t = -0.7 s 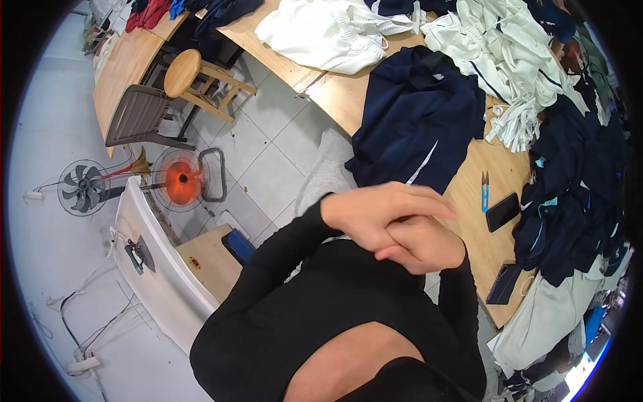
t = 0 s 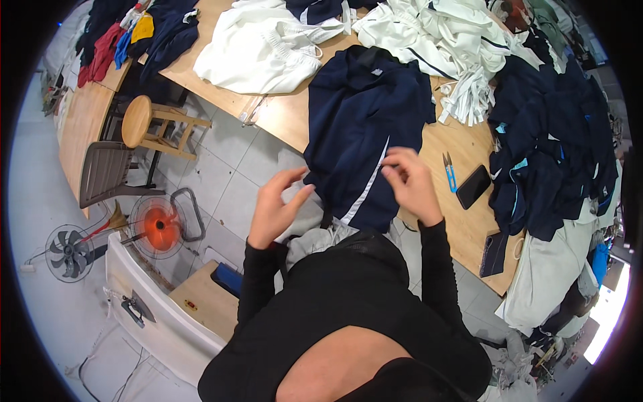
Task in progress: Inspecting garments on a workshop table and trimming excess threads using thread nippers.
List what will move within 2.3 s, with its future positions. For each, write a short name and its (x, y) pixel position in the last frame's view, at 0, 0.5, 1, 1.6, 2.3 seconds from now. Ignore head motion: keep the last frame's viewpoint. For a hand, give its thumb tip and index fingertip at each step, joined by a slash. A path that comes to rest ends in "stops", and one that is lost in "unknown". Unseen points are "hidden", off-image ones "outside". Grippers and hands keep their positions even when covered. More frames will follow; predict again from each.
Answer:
navy shirt with white stripe: (364, 131) (364, 131) (364, 131) (364, 131) (364, 151)
left hand: (311, 190)/(306, 170) (314, 189)/(307, 165) (313, 178)/(310, 158) (290, 170)/(288, 156) (319, 157)/(314, 144)
right hand: (389, 166)/(386, 162) (418, 179)/(406, 177) (395, 111)/(388, 100) (394, 130)/(387, 115) (422, 181)/(419, 184)

